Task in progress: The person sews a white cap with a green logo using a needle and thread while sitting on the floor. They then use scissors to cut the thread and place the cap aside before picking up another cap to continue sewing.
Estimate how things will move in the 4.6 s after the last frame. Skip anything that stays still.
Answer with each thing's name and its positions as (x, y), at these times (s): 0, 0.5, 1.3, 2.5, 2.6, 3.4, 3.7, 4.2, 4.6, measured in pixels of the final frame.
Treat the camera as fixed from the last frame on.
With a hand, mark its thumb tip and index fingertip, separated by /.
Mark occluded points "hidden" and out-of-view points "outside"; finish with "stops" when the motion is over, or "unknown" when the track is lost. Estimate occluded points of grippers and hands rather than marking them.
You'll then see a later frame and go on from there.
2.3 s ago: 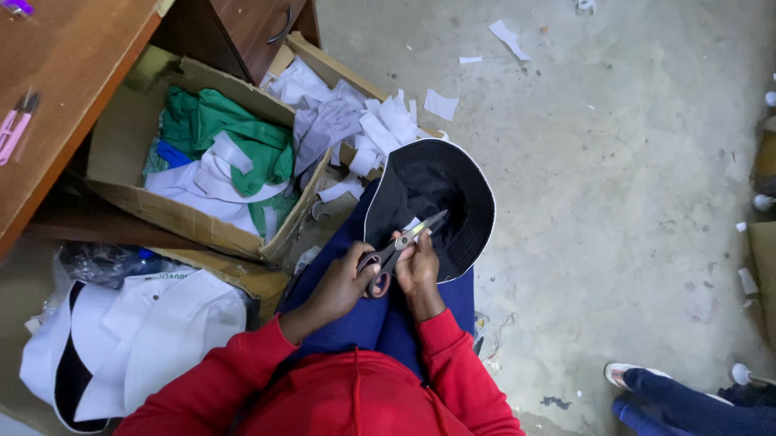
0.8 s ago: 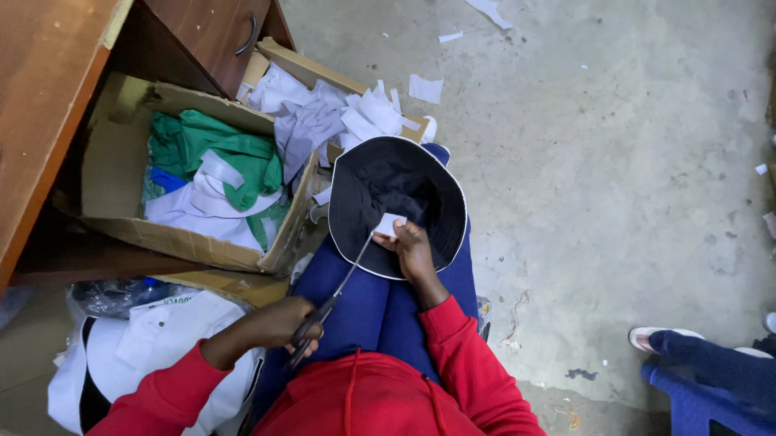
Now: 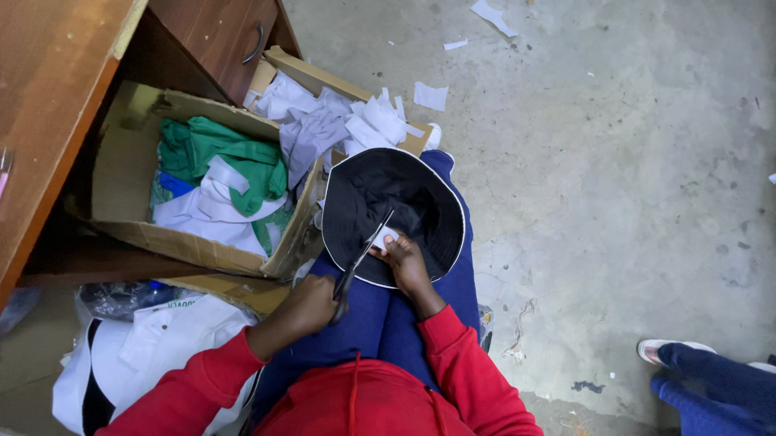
large black-handled scissors: (358, 262) (350, 239) (358, 232) (345, 180) (330, 164) (374, 227) (359, 220) (368, 290) (368, 287)
white bucket hat with black lining: (394, 216) (367, 221) (394, 205) (385, 266) (384, 263) (413, 246) (419, 241) stops
small white backing scrap: (386, 239) (374, 247) (395, 241) (386, 242) (384, 238) (420, 239) (427, 227) (433, 226) (435, 232)
left hand: (342, 306)/(332, 309) (337, 286)/(330, 288) (355, 279)/(347, 262) (332, 219)/(316, 196) (335, 223)/(312, 206) (376, 249)/(368, 240) (368, 250)/(362, 234) (342, 338)/(345, 341) (355, 333)/(357, 323)
right hand: (385, 239)/(379, 243) (376, 251)/(377, 267) (393, 248)/(397, 248) (385, 247)/(382, 257) (385, 245)/(380, 254) (424, 239)/(421, 240) (427, 231)/(423, 235) (437, 231)/(434, 242) (436, 236)/(429, 249)

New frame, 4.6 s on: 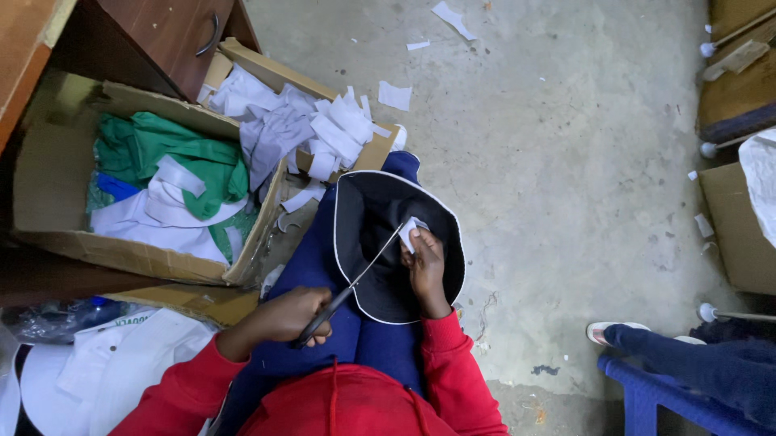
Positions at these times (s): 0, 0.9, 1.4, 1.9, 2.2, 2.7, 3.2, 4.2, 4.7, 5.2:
large black-handled scissors: (347, 291) (342, 268) (345, 259) (450, 193) (400, 174) (327, 191) (329, 195) (334, 209) (314, 232) (325, 289)
white bucket hat with black lining: (398, 246) (391, 241) (393, 236) (404, 239) (389, 246) (383, 253) (385, 251) (393, 242) (380, 232) (382, 231)
small white backing scrap: (411, 233) (396, 241) (382, 253) (384, 255) hidden hidden hidden hidden hidden hidden
narrow white backing strip: hidden hidden hidden hidden hidden hidden hidden (398, 218) (380, 210) (387, 211)
left hand: (335, 338)/(336, 328) (315, 296)/(309, 292) (312, 284)/(309, 274) (420, 202)/(421, 180) (382, 228)/(382, 213) (350, 258)/(364, 246) (353, 259)/(370, 239) (351, 234)/(340, 215) (321, 267)/(301, 256) (307, 334)/(307, 343)
right hand: (413, 237)/(406, 249) (392, 243)/(387, 256) (384, 260)/(380, 264) (389, 264)/(379, 267) (425, 217)/(421, 224) (369, 249)/(375, 253) (372, 243)/(372, 255) (384, 234)/(381, 244) (375, 229)/(371, 238) (383, 230)/(388, 248)

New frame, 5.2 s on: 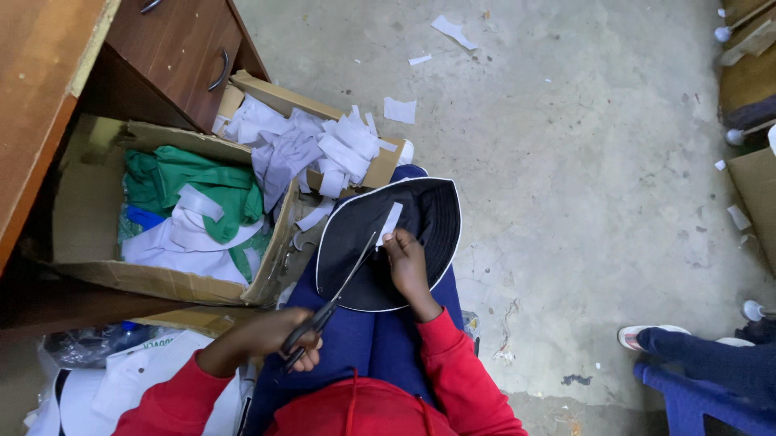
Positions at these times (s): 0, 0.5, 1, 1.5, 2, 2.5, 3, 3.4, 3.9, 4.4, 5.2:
large black-handled scissors: (332, 303) (345, 285) (348, 265) (327, 209) (199, 249) (189, 384) outside outside outside stops
white bucket hat with black lining: (388, 242) (381, 247) (377, 246) (384, 242) (192, 253) (157, 393) (141, 376) stops
pink thread snips: hidden hidden hidden outside outside outside outside outside outside (222, 220) (209, 214)
narrow white backing strip: (390, 223) (382, 227) (374, 230) (366, 248) (369, 246) (369, 236) (368, 239) (363, 241) (367, 223) (346, 168) hidden
left hand: (318, 348)/(318, 357) (350, 328)/(337, 329) (345, 303)/(338, 307) (320, 247)/(299, 229) (150, 300)/(134, 276) (178, 410)/(178, 404) (1, 310)/outside outside outside (216, 205)/(220, 219) (188, 195)/(178, 192)
right hand: (387, 241)/(393, 259) (379, 246)/(375, 256) (367, 253)/(364, 260) (360, 257)/(359, 263) (371, 263)/(377, 278) (371, 254)/(375, 269) (372, 256)/(372, 268) (369, 259)/(372, 269) (370, 237)/(370, 242) (342, 150)/(339, 157) (296, 211)/(295, 215)

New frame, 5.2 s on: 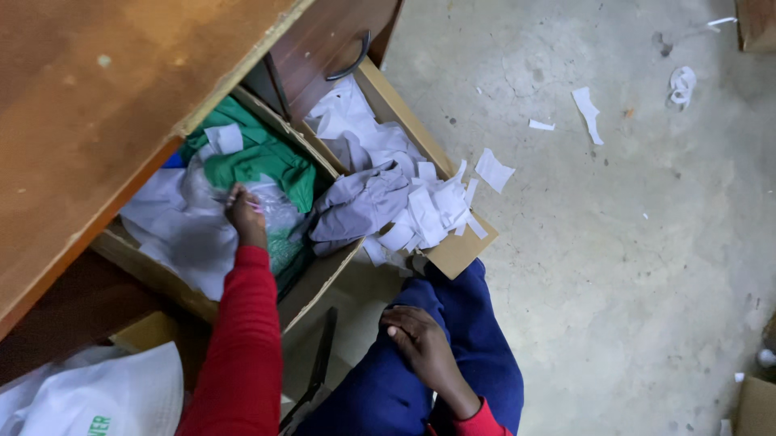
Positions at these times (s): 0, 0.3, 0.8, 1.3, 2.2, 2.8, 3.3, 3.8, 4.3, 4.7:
pink thread snips: (252, 203) (211, 222) hidden hidden hidden hidden hidden hidden hidden hidden
white bucket hat with eyelet: (216, 163) (229, 187) (398, 289) (418, 318) (410, 310) (416, 307) (411, 306) (413, 307) (474, 354) (483, 364)
white bucket hat with green logo: (176, 228) (176, 228) (176, 228) (176, 228) (176, 228) (176, 228) (196, 251) (174, 235) (360, 413) (387, 433)
crumpled white hat: hidden hidden (214, 198) (214, 198) (214, 198) (219, 187) (223, 208) (223, 179) (299, 290) (320, 309)
clear plastic bag: (261, 203) (243, 257) (321, 325) (284, 213) (246, 250) stops
curved white backing strip: (240, 176) (240, 176) (240, 176) hidden hidden hidden hidden hidden hidden outside
left hand: (243, 188)/(233, 177) (207, 208)/(193, 218) (334, 345)/(338, 342) (260, 225)/(269, 208) (234, 225)/(239, 218) (238, 184)/(242, 182) (211, 203)/(218, 214) (225, 226)/(229, 231) outside outside
right hand: (388, 336)/(381, 329) (377, 343)/(379, 334) (410, 328)/(419, 306) (444, 342)/(446, 325) (434, 337)/(442, 320) (438, 353)/(441, 338) (436, 342)/(444, 329) (438, 331)/(446, 311) (507, 387)/(463, 364) (443, 407)/(444, 387)

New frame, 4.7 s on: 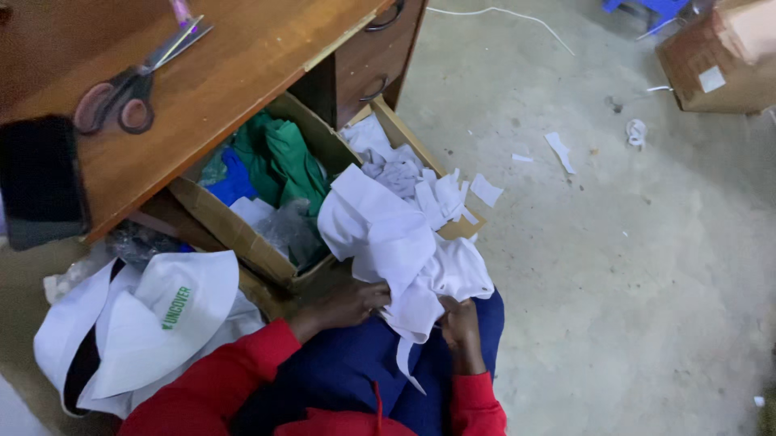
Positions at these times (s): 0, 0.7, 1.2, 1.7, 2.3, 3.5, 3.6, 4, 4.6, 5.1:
pink thread snips: hidden hidden (380, 346) (409, 316) hidden (412, 273) (404, 283) (390, 289) (390, 342) (409, 379)
white bucket hat with eyelet: (461, 269) (460, 270) (474, 292) (502, 325) (491, 305) stops
white bucket hat with green logo: (390, 252) (398, 280) (413, 295) (435, 362) (421, 347) (449, 325) (454, 317) (449, 332) (449, 343) (444, 376)
crumpled white hat: (349, 212) (304, 188) (318, 197) stops
curved white backing strip: (406, 363) (403, 364) (380, 343) (269, 259) stops
left hand: (383, 323)/(388, 314) (330, 238)/(325, 222) (380, 347)/(386, 348) (416, 333)/(432, 302) (412, 318)/(424, 317) (420, 290)/(411, 292) (419, 299)/(415, 298) (413, 302)/(411, 302) (414, 354)/(407, 358) (404, 375)/(407, 333)
right hand: (432, 297)/(434, 294) (431, 304)/(433, 296) (442, 319)/(442, 316) (473, 393)/(472, 369) (480, 350)/(487, 355) (430, 374)/(423, 372) (448, 366)/(453, 362) (477, 369)/(461, 363) (455, 402)/(451, 382) outside

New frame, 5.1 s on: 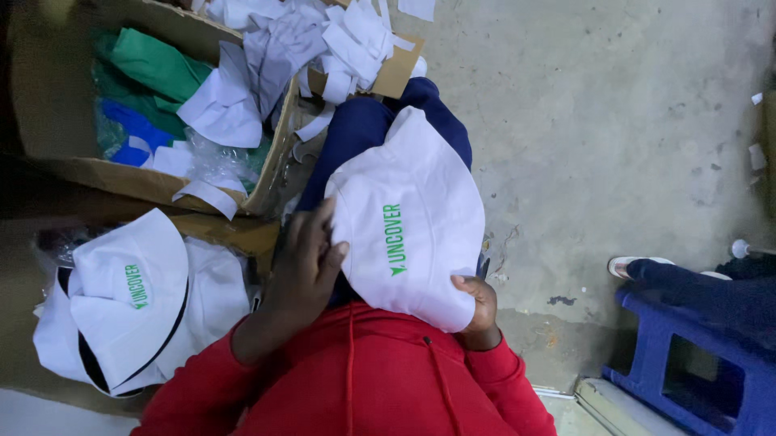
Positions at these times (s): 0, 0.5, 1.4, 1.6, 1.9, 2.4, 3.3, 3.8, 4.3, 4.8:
pink thread snips: (367, 250) (400, 283) (393, 284) (395, 282) (397, 284) (396, 281) (402, 288) (404, 281) stops
white bucket hat with green logo: (406, 230) (405, 241) (439, 232) (442, 232) (441, 235) (441, 235) (436, 232) (431, 230) stops
left hand: (349, 252)/(337, 209) (404, 303)/(410, 256) (393, 301)/(403, 267) (393, 299)/(405, 273) (394, 299)/(405, 275) (392, 298)/(404, 274) (401, 303)/(412, 273) (398, 297)/(412, 271) (396, 295)/(411, 273) (394, 294)/(410, 277)
right hand: (452, 297)/(441, 287) (421, 298)/(405, 268) (459, 291)/(451, 277) (466, 290)/(447, 276) (458, 288)/(426, 268) (463, 299)/(460, 275) (432, 287)/(444, 255) (428, 288)/(436, 255) (428, 291)/(439, 256) (428, 297)/(434, 264)

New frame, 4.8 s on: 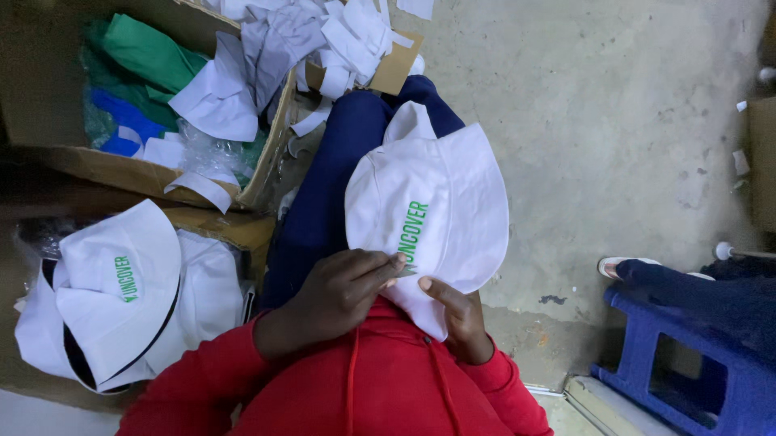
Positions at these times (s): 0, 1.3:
pink thread snips: (399, 271) (388, 254)
left hand: (393, 284)/(409, 267) (381, 267)/(393, 242)
right hand: (425, 288)/(431, 255) (435, 294)/(426, 276)

